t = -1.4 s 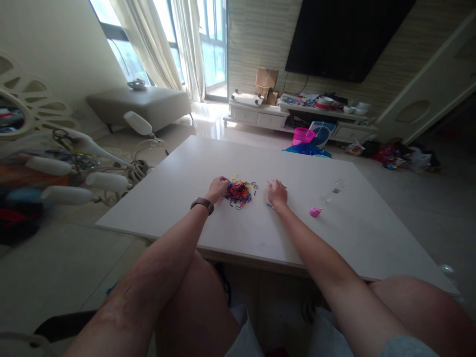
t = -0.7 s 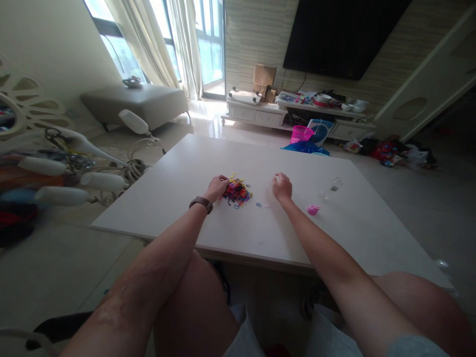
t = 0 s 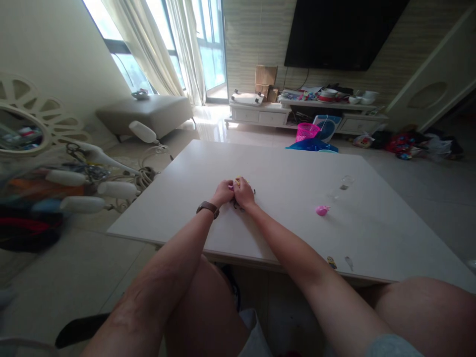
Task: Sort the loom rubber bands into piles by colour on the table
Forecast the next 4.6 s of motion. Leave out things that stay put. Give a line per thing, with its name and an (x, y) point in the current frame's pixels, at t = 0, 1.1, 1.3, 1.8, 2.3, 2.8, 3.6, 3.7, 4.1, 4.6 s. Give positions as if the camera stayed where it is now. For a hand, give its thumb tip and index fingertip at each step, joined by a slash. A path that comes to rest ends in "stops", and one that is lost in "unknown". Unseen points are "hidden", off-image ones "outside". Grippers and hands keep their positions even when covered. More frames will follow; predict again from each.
pile of multicoloured loom bands: (234, 190) (231, 191) (234, 194) (227, 192) (227, 194) (226, 194) (224, 194) stops
left hand: (237, 193)/(238, 188) (219, 181)/(221, 182) (221, 183)/(221, 185) (222, 182)/(222, 184) (208, 179)/(212, 181) (208, 181)/(211, 182) (210, 179)/(212, 180) (211, 178)/(213, 180) (212, 178)/(214, 179) (210, 184)/(212, 182)
right hand: (237, 181)/(235, 180) (223, 180)/(226, 174) (230, 181)/(233, 174) (224, 197)/(223, 188) (232, 170)/(231, 171) (232, 175)/(228, 178) (235, 187)/(234, 183) (237, 185)/(237, 183) (234, 182)/(232, 180) (240, 190)/(238, 188)

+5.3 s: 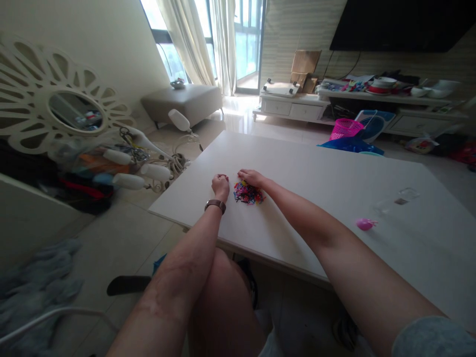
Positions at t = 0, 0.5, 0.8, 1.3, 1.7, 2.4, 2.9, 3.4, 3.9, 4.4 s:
clear plastic bottle: (399, 200) (399, 200) (399, 200) (399, 200) (399, 200) (399, 200) (354, 179) (414, 192) stops
pink bottle lid: (365, 224) (365, 224) (365, 224) (365, 224) (365, 224) (365, 224) (365, 224) (365, 224) (365, 224) (407, 226)
right hand: (239, 174)/(236, 177) (322, 164)/(317, 163) outside (437, 206)/(445, 193) (401, 210)/(398, 196) (373, 195)/(376, 186) (345, 184)/(348, 174) (393, 191)/(415, 186) (376, 219)/(376, 206) (402, 227)/(400, 224)

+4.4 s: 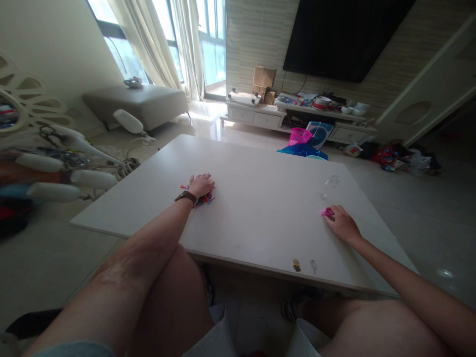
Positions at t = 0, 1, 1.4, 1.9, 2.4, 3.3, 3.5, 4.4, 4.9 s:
left hand: (212, 182)/(213, 178) (205, 180)/(209, 177) (219, 178)/(223, 175) (237, 185)/(235, 180) (240, 189)/(238, 185) (228, 194)/(225, 192) (229, 194)/(228, 192) (197, 190)/(197, 188) (200, 187)/(203, 185)
right hand: (325, 215)/(325, 212) (327, 213)/(325, 211) (320, 221)/(319, 221) (287, 216)/(286, 216) (238, 190)/(238, 191) (239, 187)/(237, 186) (230, 194)/(227, 194) (231, 199)/(229, 201) (233, 202)/(230, 201)

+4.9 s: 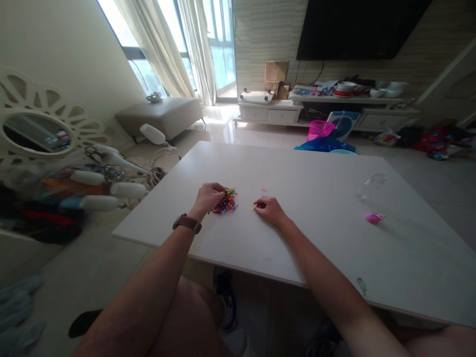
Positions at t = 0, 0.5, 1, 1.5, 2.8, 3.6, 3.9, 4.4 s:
coral red loom band: hidden hidden hidden hidden (253, 203) (257, 226) (258, 230) (257, 232)
left hand: (223, 194)/(225, 192) (224, 200)/(224, 197) (220, 198)/(221, 196) (226, 199)/(228, 198) (256, 205)/(254, 202) (229, 195)/(230, 194) (227, 200)/(228, 199) (230, 206)/(229, 206)
right hand: (257, 208)/(253, 207) (273, 195)/(271, 194) (276, 194)/(275, 194) (273, 196)/(272, 195) (255, 205)/(252, 203) (259, 228)/(256, 229) (258, 229)/(257, 231) (258, 209)/(260, 213)

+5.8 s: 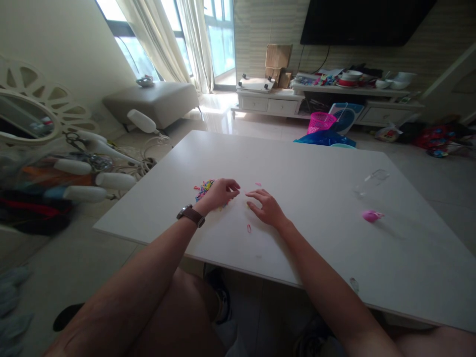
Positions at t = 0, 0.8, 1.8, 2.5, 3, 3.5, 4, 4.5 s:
pink loom band: (242, 192) (259, 187) stops
black loom band: hidden hidden (250, 196) (274, 190) (279, 192) stops
left hand: (238, 192)/(239, 191) (222, 199)/(225, 197) (251, 196)/(249, 196) (228, 192)/(231, 192) (223, 199)/(225, 197) (218, 197)/(220, 195) (224, 198)/(226, 198) (223, 188)/(223, 188)
right hand: (249, 202)/(244, 195) (260, 194)/(259, 189) (251, 198)/(250, 195) (275, 193)/(272, 193) (281, 194)/(278, 194) (283, 194)/(281, 192) (276, 194)/(275, 192) (272, 192)/(271, 192)

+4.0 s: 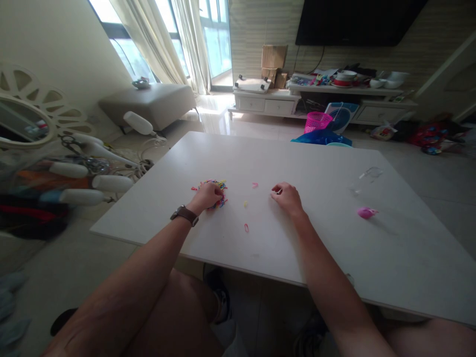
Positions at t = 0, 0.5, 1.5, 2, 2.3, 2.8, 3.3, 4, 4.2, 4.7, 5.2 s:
left hand: (221, 198)/(223, 199) (220, 188)/(220, 189) (221, 185)/(223, 184) (223, 203)/(226, 202) (228, 200)/(230, 201) (245, 227)/(249, 224) (244, 231)/(248, 228) (220, 199)/(221, 198) stops
right hand: (273, 194)/(272, 192) (269, 192)/(268, 192) (253, 197)/(251, 188) (257, 194)/(254, 187) (261, 190)/(260, 188) stops

